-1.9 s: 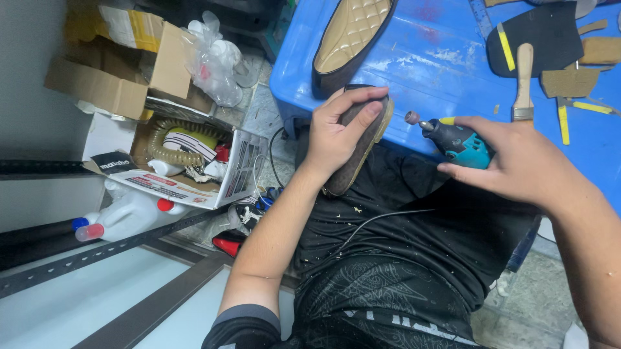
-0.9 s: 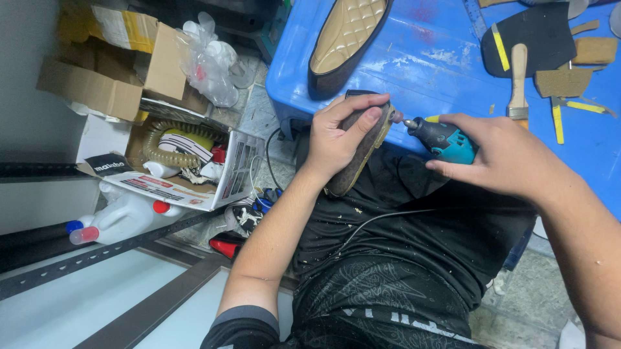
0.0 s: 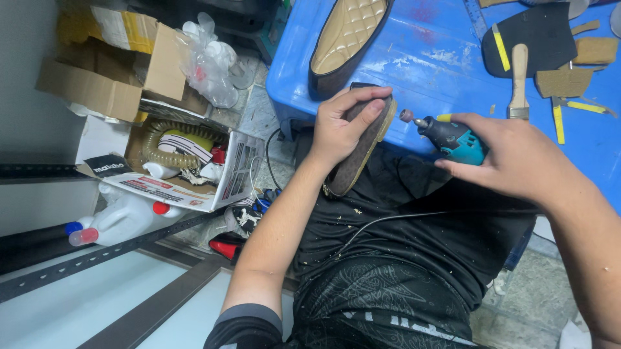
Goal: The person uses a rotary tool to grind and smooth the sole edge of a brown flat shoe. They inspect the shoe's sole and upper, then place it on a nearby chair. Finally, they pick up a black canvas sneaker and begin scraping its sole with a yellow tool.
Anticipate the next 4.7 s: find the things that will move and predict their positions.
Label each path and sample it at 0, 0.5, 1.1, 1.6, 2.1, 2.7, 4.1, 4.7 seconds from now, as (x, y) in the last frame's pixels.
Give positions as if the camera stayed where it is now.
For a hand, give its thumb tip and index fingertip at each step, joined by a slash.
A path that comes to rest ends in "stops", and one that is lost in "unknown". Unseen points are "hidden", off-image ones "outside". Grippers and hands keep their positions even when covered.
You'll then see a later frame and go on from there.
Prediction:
teal and black rotary tool: (456, 142) (448, 138) (443, 138) (462, 128) (447, 136) (444, 140) (440, 146) (439, 150)
right hand: (436, 169)/(444, 124) (432, 164)/(439, 121) (434, 164)/(438, 119) (450, 158)/(455, 109) (435, 163)/(443, 116) (436, 167)/(437, 121) (431, 172)/(439, 127) (430, 174)/(435, 129)

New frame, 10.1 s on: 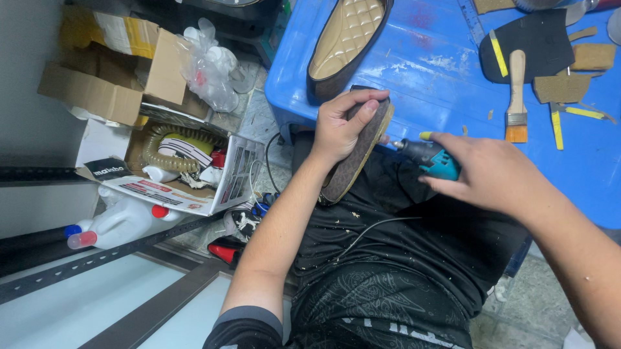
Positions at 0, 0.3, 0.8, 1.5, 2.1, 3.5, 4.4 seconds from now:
brown flat shoe: (356, 149) (357, 150) (358, 150) (332, 156) (339, 154) (343, 152) (342, 149)
teal and black rotary tool: (432, 159) (449, 141) (441, 146) (438, 175) (421, 175) (420, 177) (415, 181)
left hand: (374, 107)/(385, 98) (378, 107)/(385, 96) (378, 107)/(386, 95) (336, 172)/(328, 138) (345, 162)/(341, 132) (350, 159)/(346, 130) (348, 157)/(346, 127)
right hand: (426, 183)/(431, 137) (431, 167)/(446, 130) (427, 173)/(429, 130) (430, 199)/(428, 145) (413, 198)/(410, 145) (418, 201)/(411, 148) (418, 204)/(406, 154)

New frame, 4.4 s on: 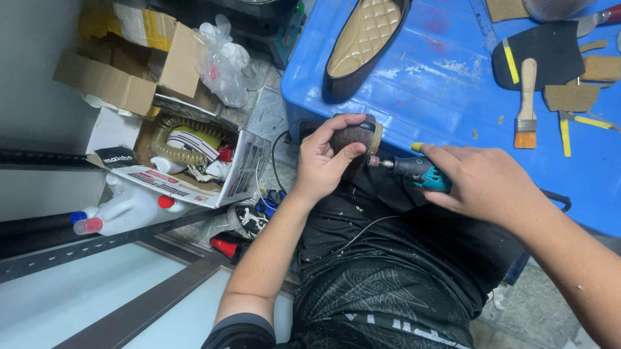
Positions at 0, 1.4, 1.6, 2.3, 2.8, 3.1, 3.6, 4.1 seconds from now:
brown flat shoe: (356, 140) (366, 121) (411, 68) (411, 59) (441, 74) stops
teal and black rotary tool: (427, 174) (531, 136) (534, 130) (494, 150) (483, 147) (478, 147) (477, 149) (473, 154)
left hand: (363, 147)/(361, 119) (383, 159)/(356, 142) (420, 111)/(406, 95) (399, 104)/(395, 84) (416, 112)/(418, 96) stops
right hand: (428, 196)/(418, 147) (500, 158)/(534, 117) (499, 148)/(530, 115) (476, 170)/(493, 130) (465, 165)/(479, 130) (462, 164)/(475, 130) (466, 167)/(474, 130) (458, 171)/(469, 137)

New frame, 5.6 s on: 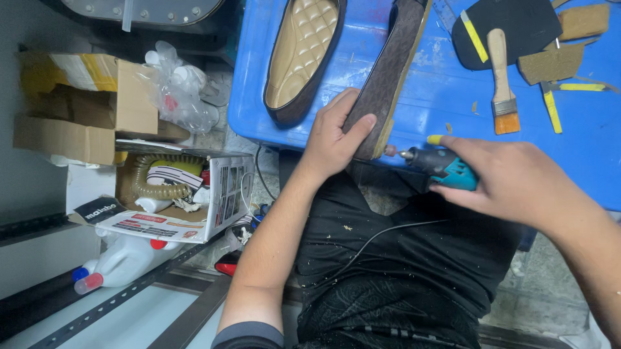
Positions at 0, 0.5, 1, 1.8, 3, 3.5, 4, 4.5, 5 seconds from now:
brown flat shoe: (391, 71) (402, 66) (414, 66) (414, 64) (414, 64) (396, 69) (296, 262) (328, 186) (330, 187)
teal and black rotary tool: (447, 168) (500, 156) (485, 153) (480, 153) (475, 160) (509, 162) (466, 222) (418, 216) (406, 200)
left hand: (373, 118)/(369, 102) (405, 106)/(393, 92) (403, 107)/(401, 92) (404, 107)/(398, 98) (403, 107)/(398, 99) (385, 142)/(377, 70) (296, 293)/(285, 265) (327, 194)/(323, 186) (329, 195)/(325, 184)
right hand: (434, 192)/(440, 142) (485, 175)/(496, 124) (484, 173)/(486, 122) (479, 173)/(480, 123) (479, 182)/(478, 132) (489, 187)/(507, 131) (446, 257)/(444, 185) (408, 245)/(403, 192) (396, 229)/(394, 178)

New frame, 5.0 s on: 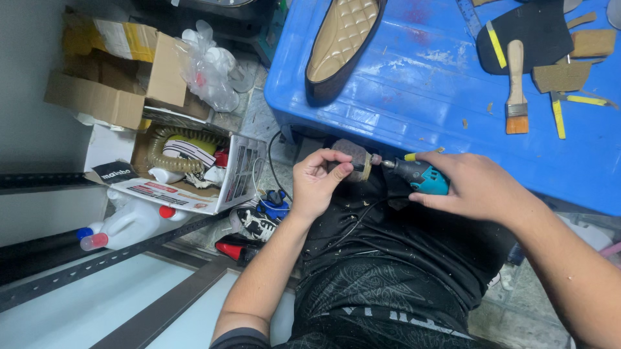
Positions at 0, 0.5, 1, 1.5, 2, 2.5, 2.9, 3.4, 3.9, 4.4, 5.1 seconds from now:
brown flat shoe: (351, 159) (350, 157) (350, 157) (348, 156) (348, 157) (368, 145) (365, 149) (364, 149) (363, 149) (362, 149) (379, 115)
teal and black rotary tool: (422, 176) (417, 181) (419, 177) (416, 186) (445, 171) (472, 153) (459, 142) (450, 141) (443, 148) (442, 148) (541, 115)
left hand: (350, 167)/(347, 157) (347, 166)/(344, 156) (347, 165)/(345, 155) (345, 163)/(342, 153) (349, 134)/(343, 117) (385, 118)/(375, 90) (379, 109)/(378, 88) (377, 109)/(377, 88) (376, 110)/(376, 89) (375, 110)/(375, 90) (406, 64)/(410, 34)
right hand: (411, 201)/(412, 157) (407, 206)/(408, 163) (406, 202)/(408, 158) (406, 211)/(403, 166) (430, 194)/(437, 148) (459, 175)/(468, 125) (450, 164)/(456, 114) (441, 162)/(448, 114) (436, 167)/(438, 123) (434, 167)/(439, 123) (530, 100)/(519, 101)

